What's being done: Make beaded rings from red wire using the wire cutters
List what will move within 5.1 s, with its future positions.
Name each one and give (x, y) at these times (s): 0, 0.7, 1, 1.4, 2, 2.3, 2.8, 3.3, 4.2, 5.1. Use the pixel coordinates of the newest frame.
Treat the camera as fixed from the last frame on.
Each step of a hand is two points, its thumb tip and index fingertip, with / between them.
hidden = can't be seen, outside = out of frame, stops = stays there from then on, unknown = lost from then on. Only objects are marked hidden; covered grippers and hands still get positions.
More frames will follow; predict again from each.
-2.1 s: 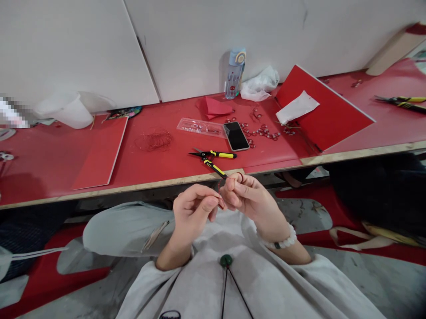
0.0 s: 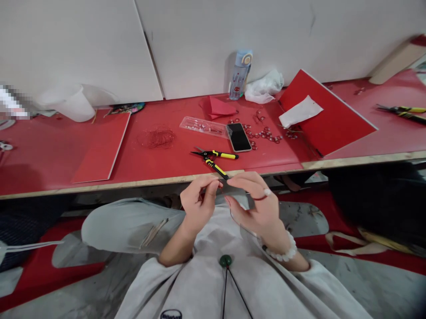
red wire ring with long wire tail: (220, 186) (231, 206) (234, 205) (232, 205) (222, 207) (225, 205) (221, 202) (224, 202) (219, 201) (225, 202)
left hand: (216, 181)/(220, 183) (225, 203)/(232, 204) (227, 201)/(235, 203) (227, 201)/(233, 201) (215, 204)/(220, 203) (215, 202)/(219, 201) (213, 196)/(216, 196) (214, 196)/(217, 197) (212, 198)/(216, 204) (221, 206)/(221, 204)
right hand: (230, 195)/(225, 188) (234, 172)/(234, 180) (244, 179)/(240, 186) (239, 202)/(229, 205) (219, 187)/(216, 189) (229, 178)/(228, 187) (247, 176)/(244, 191) (245, 178)/(244, 192) (247, 216)/(253, 233) (231, 207)/(223, 203)

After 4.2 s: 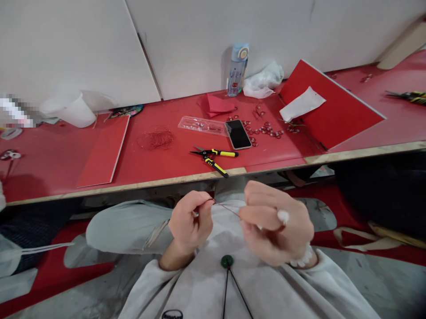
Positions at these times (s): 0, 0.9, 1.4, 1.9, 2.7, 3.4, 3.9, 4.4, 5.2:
red wire ring with long wire tail: (214, 202) (220, 202) (224, 211) (225, 208) (224, 205) (219, 209) (221, 209) (222, 211) (222, 204)
left hand: (208, 199)/(213, 204) (217, 207)/(216, 205) (221, 217)/(224, 216) (222, 208)/(223, 211) (221, 203)/(223, 205) (214, 207)/(215, 206) (218, 208)/(216, 209) (218, 213)/(218, 213) (218, 200)/(220, 207)
right hand: (243, 217)/(248, 234) (227, 207)/(216, 204) (230, 213)/(221, 220) (225, 211)/(225, 218) (222, 199)/(226, 201) (235, 184)/(230, 186) (239, 184)/(237, 189) (222, 187)/(219, 191) (219, 210)/(222, 205)

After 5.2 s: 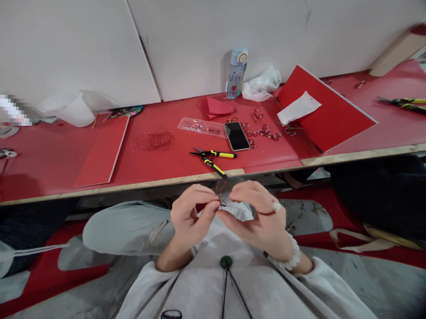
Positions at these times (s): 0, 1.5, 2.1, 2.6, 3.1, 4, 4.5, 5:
red wire ring with long wire tail: (221, 203) (224, 203) (226, 204) (222, 206) (218, 207) (226, 209) (233, 221) (226, 215)
left hand: (217, 200)/(220, 206) (219, 203)/(225, 210) (224, 208)/(226, 208) (219, 206)/(222, 207) (216, 211)/(216, 213) (226, 206)/(227, 213) (229, 216)/(233, 223) (221, 211)/(225, 216)
right hand: (218, 209)/(222, 203) (221, 198)/(228, 205) (230, 205)/(224, 209) (228, 206)/(223, 212) (232, 225)/(224, 231) (235, 207)/(224, 217) (234, 201)/(234, 208) (224, 200)/(228, 210)

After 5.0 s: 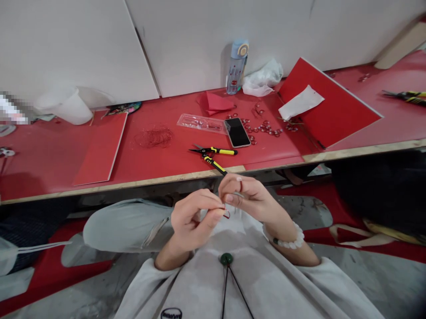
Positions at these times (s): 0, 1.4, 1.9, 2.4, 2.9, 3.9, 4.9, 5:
red wire ring with long wire tail: (226, 213) (219, 203) (214, 198) (226, 202) (224, 202) (233, 217) (219, 199) (219, 199)
left hand: (221, 209)/(225, 214) (212, 200)/(216, 201) (211, 190)/(214, 194) (218, 201)/(224, 204) (217, 203)/(222, 207) (229, 213)/(230, 218) (217, 196)/(218, 202) (218, 197)/(218, 203)
right hand: (224, 198)/(228, 208) (220, 200)/(217, 208) (225, 224)/(224, 243) (309, 219)/(298, 229) (232, 207)/(223, 213) (240, 201)/(238, 218) (227, 196)/(221, 202) (228, 196)/(220, 202)

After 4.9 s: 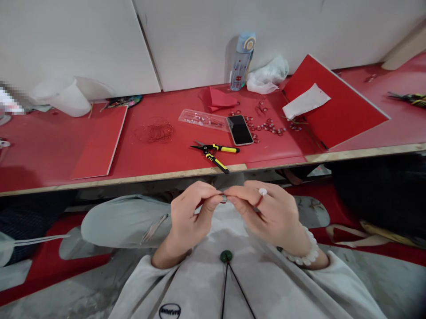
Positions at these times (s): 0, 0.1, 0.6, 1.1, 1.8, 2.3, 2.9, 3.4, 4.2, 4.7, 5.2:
red wire ring with long wire tail: (223, 198) (223, 197) (221, 192) (222, 200) (222, 201) (228, 209) (224, 208) (223, 204) (228, 204) (226, 205) (229, 207)
left hand: (221, 194)/(222, 201) (222, 195)/(222, 201) (218, 184)/(219, 193) (220, 192)/(219, 200) (220, 206)/(223, 209) (223, 207)/(227, 204) (217, 201)/(222, 204) (225, 200)/(225, 202) (225, 201)/(229, 202) (217, 203)/(222, 203) (226, 200)/(228, 212)
right hand: (232, 194)/(225, 201) (233, 194)/(224, 200) (220, 185)/(223, 192) (230, 191)/(226, 199) (228, 202)/(220, 211) (231, 202)/(229, 204) (223, 202)/(234, 207) (213, 209)/(230, 204) (221, 198)/(229, 205) (223, 197)/(229, 206) (225, 201)/(237, 208)

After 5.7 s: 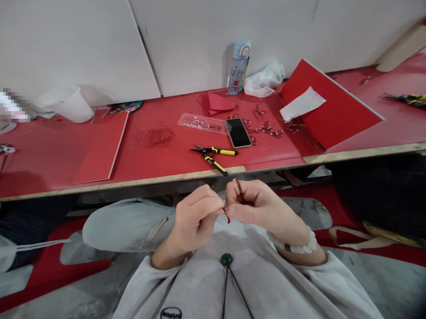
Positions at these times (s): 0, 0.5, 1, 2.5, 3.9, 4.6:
red wire ring with long wire tail: (226, 215) (222, 201) (226, 206) (219, 198) (227, 184) (230, 183)
left hand: (221, 208)/(226, 216) (214, 198)/(220, 204) (217, 199)/(220, 209) (213, 195)/(217, 205) (223, 182)/(227, 189) (222, 180)/(232, 183)
right hand: (214, 215)/(235, 214) (226, 185)/(226, 193) (235, 174)/(235, 185) (228, 200)/(219, 187) (235, 190)/(232, 197) (245, 196)/(246, 199)

